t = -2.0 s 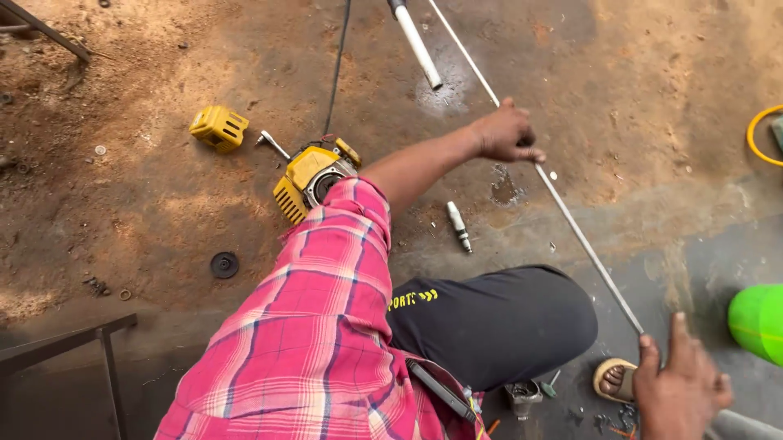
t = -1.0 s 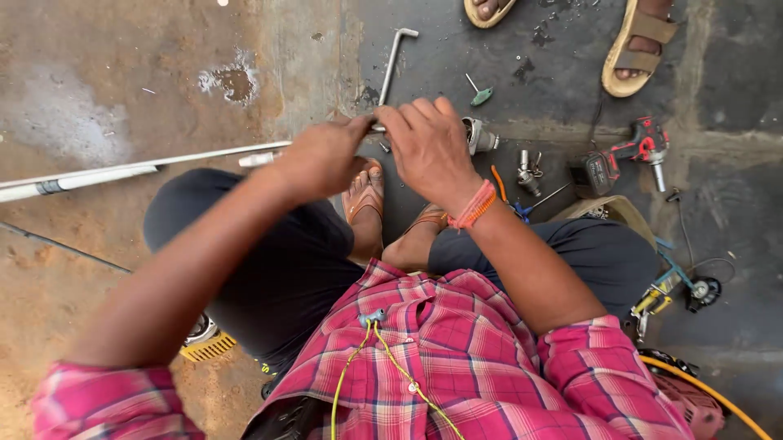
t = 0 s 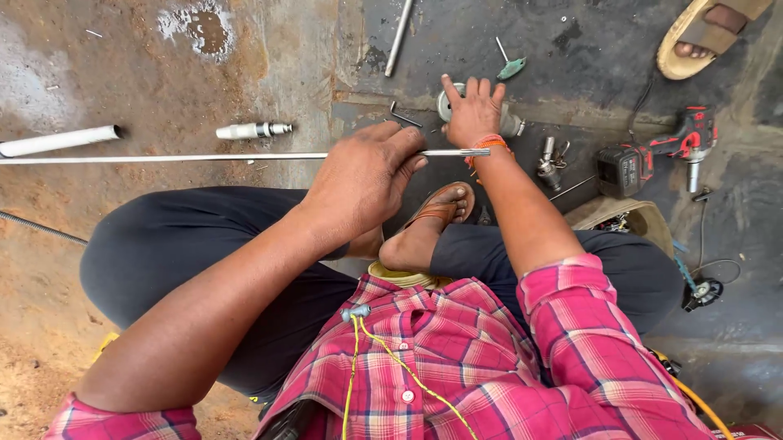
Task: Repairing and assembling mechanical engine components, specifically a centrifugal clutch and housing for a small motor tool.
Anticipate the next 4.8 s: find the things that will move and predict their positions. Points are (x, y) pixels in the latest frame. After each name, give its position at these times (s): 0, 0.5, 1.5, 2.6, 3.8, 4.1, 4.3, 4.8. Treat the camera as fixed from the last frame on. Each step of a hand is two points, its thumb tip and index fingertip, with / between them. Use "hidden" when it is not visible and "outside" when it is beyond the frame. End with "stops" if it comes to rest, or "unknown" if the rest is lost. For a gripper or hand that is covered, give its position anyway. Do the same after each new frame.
long thin metal drive shaft: (239, 156) (232, 162) (227, 173) (214, 171) (214, 163) (213, 170) (211, 171) (206, 168)
round metal clutch drum with stub shaft: (454, 103) (516, 78) (570, 134) (525, 172) (498, 157) (487, 156) (482, 163) (501, 154)
left hand: (422, 163)/(415, 152) (439, 166)/(426, 147) (439, 177)/(434, 157) (448, 196)/(434, 179) (439, 184)/(424, 166) (435, 192)/(423, 170) (434, 193)/(423, 169) (433, 187)/(430, 161)
right hand: (446, 126)/(447, 77) (541, 89)/(523, 66) (572, 197)/(564, 129) (500, 258)/(531, 155) (477, 244)/(520, 139) (484, 210)/(504, 126) (456, 240)/(471, 157) (473, 218)/(488, 154)

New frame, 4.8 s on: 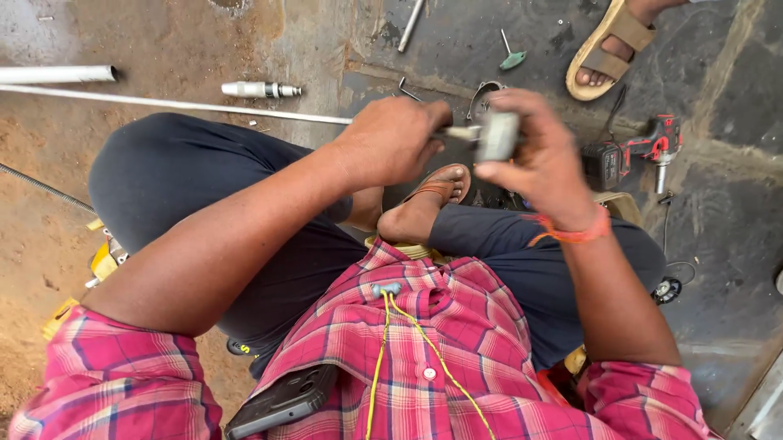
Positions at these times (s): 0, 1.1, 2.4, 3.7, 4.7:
long thin metal drive shaft: (220, 108) (206, 106) (207, 114) (203, 109) (214, 80)
round metal clutch drum with stub shaft: (495, 136) (501, 138) (465, 144) (469, 141) (518, 146)
left hand: (439, 149)/(437, 124) (431, 151)/(438, 110) (433, 162)/(437, 113) (438, 158)/(443, 117) (394, 101)/(391, 89)
right hand: (478, 175)/(497, 110) (488, 187)/(501, 129) (481, 174)/(507, 84) (484, 178)/(500, 100) (533, 192)/(538, 107)

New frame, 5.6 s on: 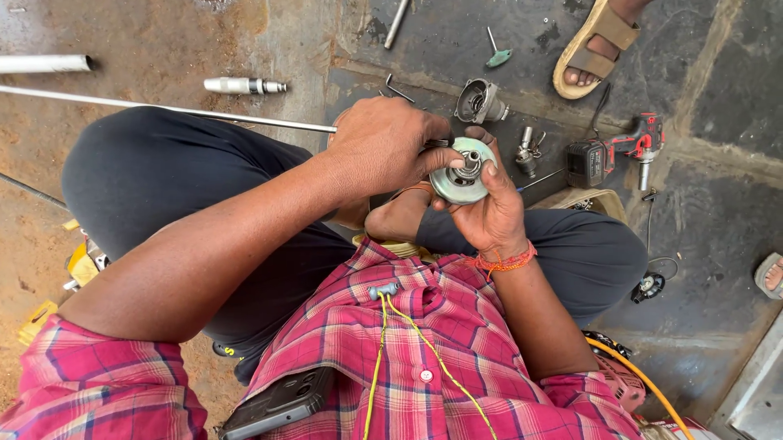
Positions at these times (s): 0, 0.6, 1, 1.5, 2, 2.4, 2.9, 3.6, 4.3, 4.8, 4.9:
long thin metal drive shaft: (214, 114) (216, 114) (231, 107) (256, 105) (260, 98) (249, 100) (198, 103) (183, 102) (199, 108) (195, 115) (195, 121)
round metal clutch drum with stub shaft: (464, 170) (458, 166) (510, 145) (581, 160) (609, 171) (596, 163) (503, 133) (470, 129) (493, 151) (477, 149) (478, 150)
left hand: (460, 166)/(443, 141) (455, 165)/(436, 146) (420, 132)/(419, 121) (415, 129)/(415, 118) (418, 117)/(412, 106) (418, 119)/(411, 105) (437, 146)/(433, 115) (408, 137)/(431, 95) (428, 155)/(407, 137) (437, 180)/(439, 109) (439, 178)/(453, 110)
right hand: (495, 162)/(470, 131) (479, 164)/(462, 130) (502, 176)/(543, 121) (549, 188)/(627, 145) (564, 190)/(653, 170) (555, 182)/(641, 157) (466, 147)/(521, 126) (455, 171)/(488, 109) (489, 175)/(511, 106) (474, 198)/(509, 100) (472, 198)/(497, 128)

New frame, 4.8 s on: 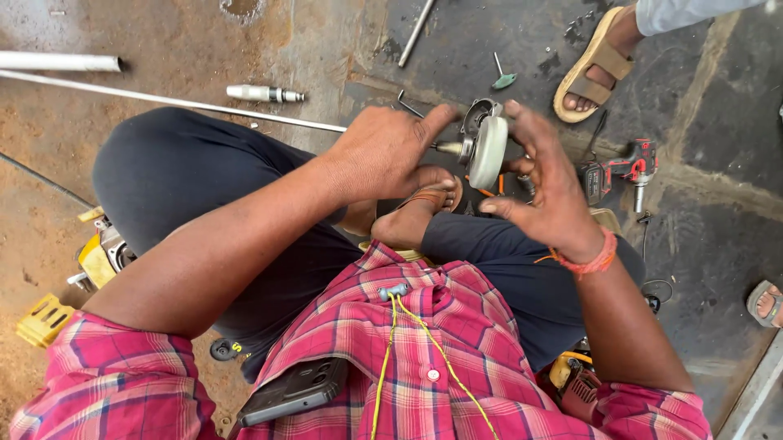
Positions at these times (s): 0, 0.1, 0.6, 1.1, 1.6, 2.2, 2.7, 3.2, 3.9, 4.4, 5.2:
long thin metal drive shaft: (220, 109) (222, 112) (220, 108) (223, 107) (221, 105) (222, 104) (225, 101) (210, 94) (212, 60) (274, 92) (311, 139)
round metal clutch drum with stub shaft: (486, 152) (487, 153) (488, 155) (478, 155) (477, 152) (477, 147) (474, 145) (463, 142) (493, 160) (666, 120) (648, 198)
left hand: (446, 182)/(450, 115) (449, 178)/(464, 114) (452, 179)/(469, 128) (450, 185)/(462, 129) (448, 178)/(463, 125) (447, 174)/(461, 114) (446, 171)/(460, 113) (443, 166)/(456, 120) (409, 104)/(421, 94) (551, 134)/(607, 90) (538, 217)/(565, 148)
right hand: (481, 199)/(517, 106) (479, 199)/(506, 131) (524, 178)/(539, 109) (549, 139)/(527, 102) (480, 193)/(522, 112) (474, 179)/(485, 122) (469, 189)/(507, 95) (485, 152)/(483, 82) (511, 164)/(516, 137) (608, 144)/(650, 116) (592, 217)/(619, 194)

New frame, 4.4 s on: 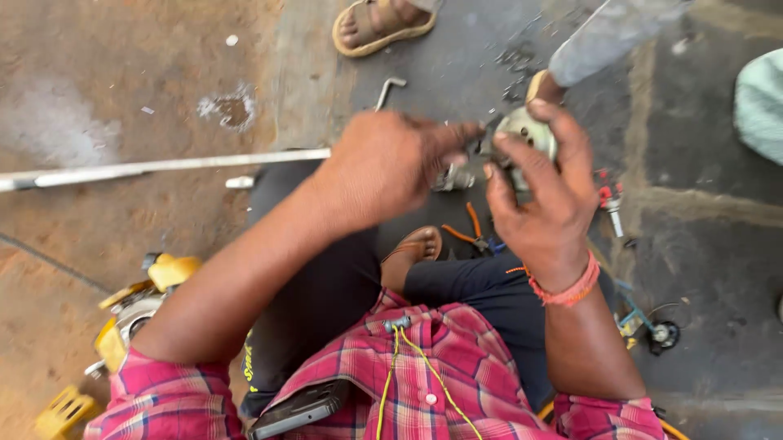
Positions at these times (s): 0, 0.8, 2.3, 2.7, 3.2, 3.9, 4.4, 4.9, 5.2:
long thin metal drive shaft: (232, 160) (276, 195) (295, 208) (288, 208) (287, 204) (273, 201) (261, 203) (256, 205) (249, 200)
round metal clutch drum with stub shaft: (524, 141) (541, 202) (505, 229) (487, 227) (475, 222) (460, 220) (453, 221) (446, 220) (443, 216)
left hand: (445, 163)/(474, 126) (472, 234)/(476, 175) (474, 249)/(485, 210) (462, 245)/(469, 209) (448, 242)/(460, 207) (439, 238)/(446, 206) (432, 237)/(444, 203) (424, 239)/(435, 205) (399, 246)/(406, 189)
right hand: (495, 165)/(506, 139) (509, 226)/(514, 202) (507, 271)/(524, 199) (498, 274)/(509, 201) (480, 271)/(503, 186) (464, 263)/(481, 177) (464, 250)/(480, 171) (461, 239)/(470, 173) (431, 253)/(443, 180)

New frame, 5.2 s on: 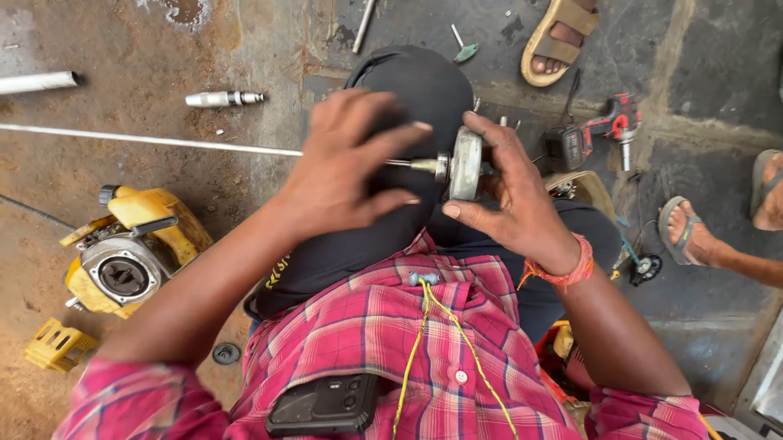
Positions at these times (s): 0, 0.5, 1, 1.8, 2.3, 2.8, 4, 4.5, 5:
long thin metal drive shaft: (214, 147) (196, 145) (223, 145) (273, 76) (244, 101) (239, 249) hidden hidden hidden
round metal clutch drum with stub shaft: (462, 165) (484, 173) (518, 170) (436, 139) (441, 163) hidden hidden (436, 335) (436, 335)
left hand: (407, 202)/(418, 131) (338, 174)/(320, 159) (366, 173)/(346, 159) (365, 78)/(367, 59) (380, 114)/(412, 63) (567, 252)/(585, 221) unknown
right hand: (446, 211)/(465, 118) (468, 217)/(486, 133) (507, 216)/(546, 95) (435, 140)/(446, 122) (441, 153)/(459, 128) (421, 248)/(398, 224) (484, 137)/(450, 169) (373, 218)/(369, 222) (424, 218)/(410, 217)

